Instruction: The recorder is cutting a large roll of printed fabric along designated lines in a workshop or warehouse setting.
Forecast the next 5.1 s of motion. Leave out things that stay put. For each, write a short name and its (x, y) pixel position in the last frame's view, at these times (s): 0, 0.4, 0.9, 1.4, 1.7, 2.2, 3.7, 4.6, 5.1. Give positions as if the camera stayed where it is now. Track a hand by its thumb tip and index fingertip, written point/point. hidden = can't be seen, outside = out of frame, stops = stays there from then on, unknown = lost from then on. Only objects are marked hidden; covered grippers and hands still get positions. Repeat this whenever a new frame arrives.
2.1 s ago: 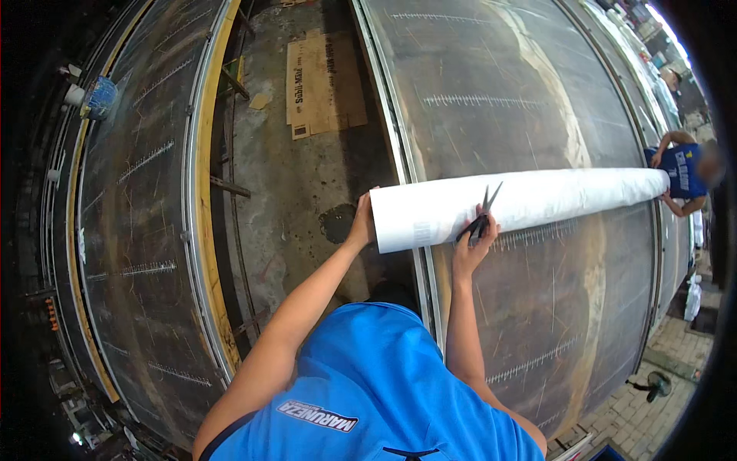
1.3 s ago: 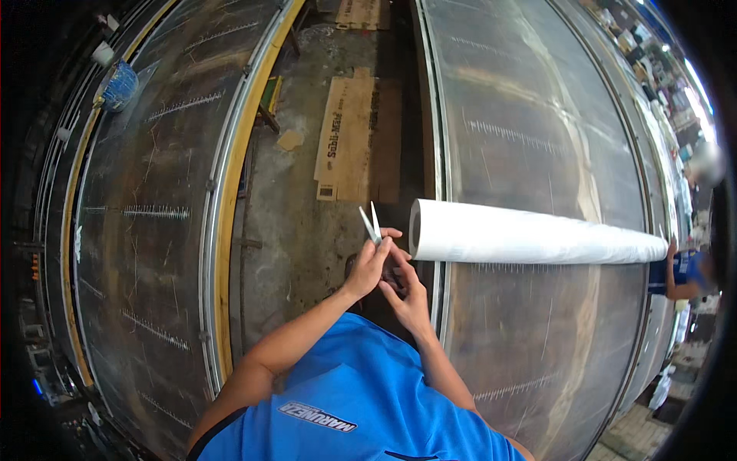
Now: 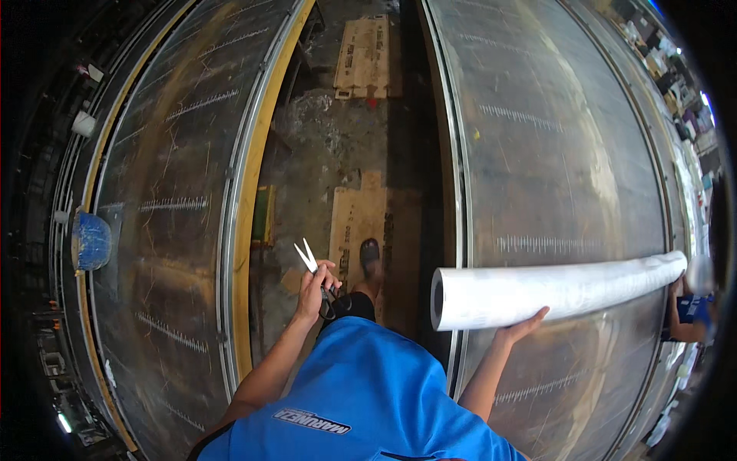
roll of white printed fabric: (561, 290) (555, 181) (526, 85) (500, 25) (486, 0) outside outside outside outside
black-handled scissors: (321, 280) (298, 134) (317, 45) (320, 13) outside outside outside outside outside
left hand: (323, 265)/(334, 267) (299, 120)/(309, 125) (320, 37)/(327, 42) (320, 7)/(325, 10) outside outside outside outside outside
right hand: (547, 309)/(540, 298) (546, 191)/(543, 206) (522, 85)/(527, 105) (489, 24)/(499, 43) outside/(485, 18) outside outside outside outside

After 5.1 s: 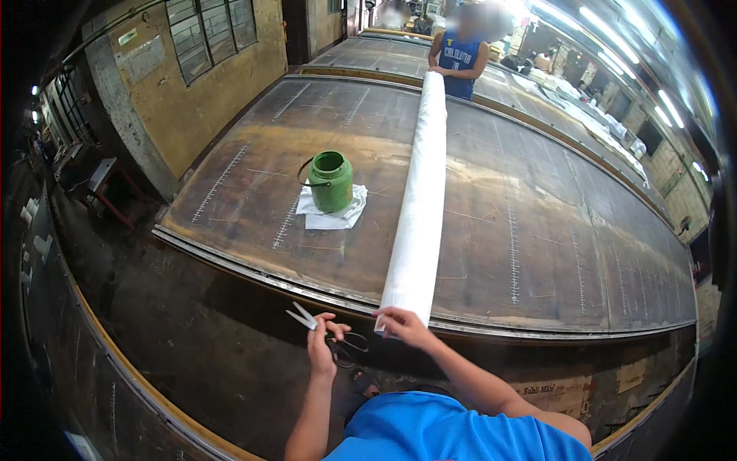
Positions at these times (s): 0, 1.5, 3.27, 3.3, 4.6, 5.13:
roll of white printed fabric: (421, 202) (454, 206) (458, 222) (456, 222) (459, 242) (521, 253)
black-handled scissors: (326, 333) (532, 392) (473, 318) (472, 318) (551, 400) (568, 446)
left hand: (317, 320)/(332, 317) (407, 310)/(400, 308) (378, 338)/(400, 349) (371, 337)/(392, 347) (440, 290)/(443, 303) (521, 292)/(504, 299)
right hand: (384, 322)/(375, 315) (527, 400)/(523, 390) (472, 316)/(466, 314) (474, 314)/(466, 314) (554, 395)/(552, 396) (564, 445)/(567, 444)

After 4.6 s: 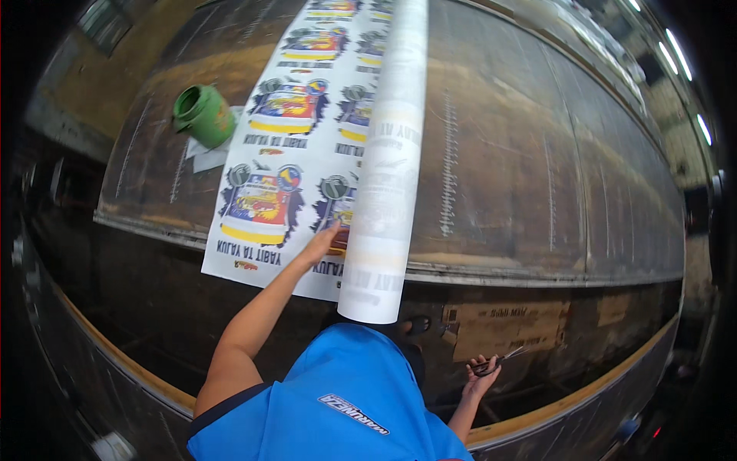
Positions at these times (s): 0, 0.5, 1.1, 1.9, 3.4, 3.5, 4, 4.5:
roll of white printed fabric: (363, 156) (450, 170) (549, 205) (619, 232) (665, 248) (667, 247) (672, 256) (679, 254)
black-handled scissors: (493, 362) (515, 412) (557, 439) (556, 440) (636, 374) (641, 370) (656, 345) hidden
left hand: (335, 222)/(350, 233) (448, 226)/(432, 228) (547, 245)/(524, 246) (614, 251)/(601, 250) (658, 274)/(656, 264) (659, 274)/(658, 264) (667, 275)/(666, 266) (670, 273)/(673, 266)
right hand: (496, 358)/(496, 356) (510, 411)/(515, 408) (556, 435)/(558, 437) (556, 436)/(554, 445) (638, 372)/(637, 377) (641, 367)/(640, 372) (656, 343)/(657, 346) (656, 344)/(656, 350)

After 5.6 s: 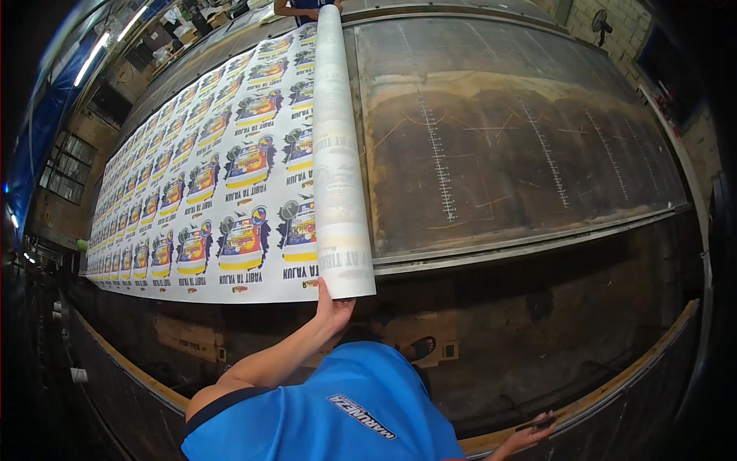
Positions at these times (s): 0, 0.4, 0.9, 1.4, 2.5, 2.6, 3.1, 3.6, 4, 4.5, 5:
roll of white printed fabric: (265, 173) (282, 186) (366, 193) (493, 171) (618, 141) (615, 140) (640, 133) (658, 142) (661, 144) (660, 148) (652, 153)
black-handled scissors: (541, 420) (565, 436) (606, 386) (638, 380) (688, 255) (686, 239) (682, 193) (681, 196) (680, 208) (677, 213) (697, 190)
left hand: (320, 277)/(339, 275) (385, 278)/(380, 275) (450, 291)/(452, 285) (539, 199)/(529, 210) (631, 165)/(615, 160) (631, 161)/(614, 163) (664, 169)/(648, 160) (675, 191)/(666, 184) (673, 200)/(667, 202) (672, 203)/(669, 199) (678, 199)/(675, 197)
right hand: (546, 421)/(563, 418) (562, 438)/(572, 435) (604, 382)/(613, 378) (634, 376)/(639, 377) (685, 255)/(687, 254) (684, 238)/(686, 236) (681, 198)/(681, 192) (683, 199)/(679, 197) (681, 200)/(676, 202) (677, 203)/(674, 205) (697, 193)/(694, 188)

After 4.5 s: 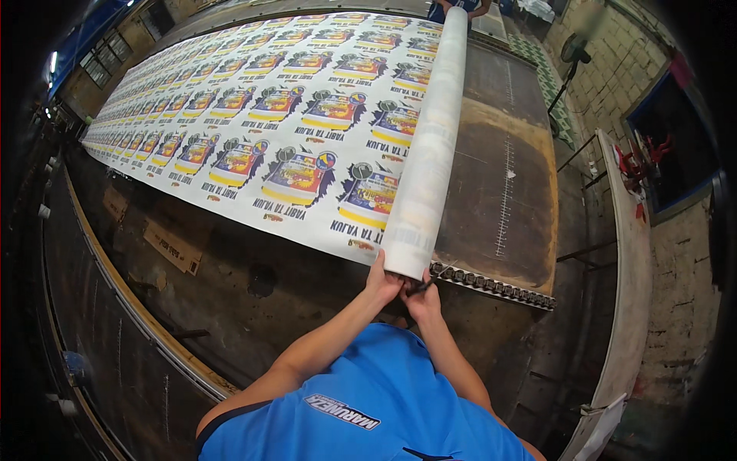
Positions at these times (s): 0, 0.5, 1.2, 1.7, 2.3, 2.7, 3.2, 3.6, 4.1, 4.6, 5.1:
roll of white printed fabric: (322, 133) (281, 136) (254, 122) (238, 108) (249, 112) stops
black-handled scissors: (417, 285) (479, 263) (432, 196) (375, 166) (219, 137) (228, 137) (202, 122) (148, 133) (145, 132) (138, 129) (112, 141)
left hand: (378, 249)/(395, 248) (396, 250)/(410, 250) (261, 226)/(275, 228) (249, 224)/(257, 231) (172, 215)/(178, 217) (142, 236)/(147, 237) (132, 214)/(134, 216) (123, 224)/(125, 227) (98, 201)/(99, 202) (76, 201)/(77, 201) (70, 218)/(70, 218)
right hand: (427, 268)/(417, 267) (462, 264)/(472, 255) (425, 207)/(432, 196) (371, 164)/(380, 154) (219, 144)/(222, 134) (226, 146)/(229, 134) (200, 126)/(204, 121) (148, 137)/(149, 130) (144, 137)/(146, 130) (137, 129)/(139, 125) (111, 143)/(112, 139)

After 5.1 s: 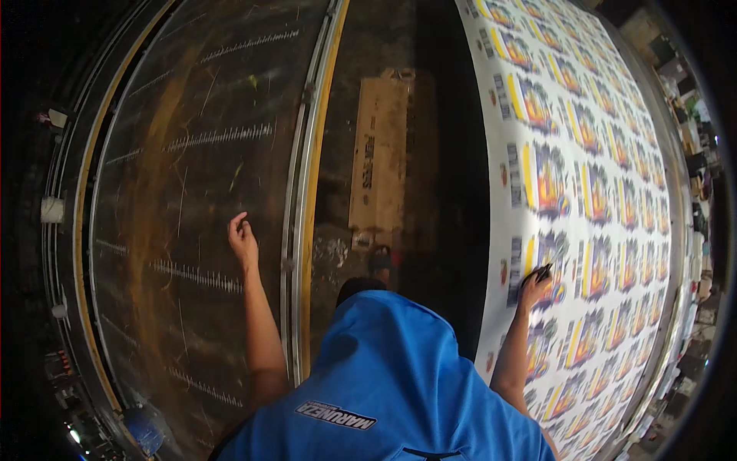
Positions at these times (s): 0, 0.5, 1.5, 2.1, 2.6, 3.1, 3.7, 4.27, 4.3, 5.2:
roll of white printed fabric: (576, 207) (576, 207) (576, 207) (576, 207) (530, 18) outside outside outside outside outside
black-handled scissors: (541, 273) (551, 218) (494, 18) (489, 6) outside outside outside outside outside outside
left hand: (245, 221)/(244, 213) (255, 96)/(240, 93) outside outside outside outside outside outside stops
right hand: (537, 271)/(546, 269) (543, 217)/(553, 222) (488, 18)/(498, 19) (482, 7)/(494, 6) outside outside outside outside outside outside

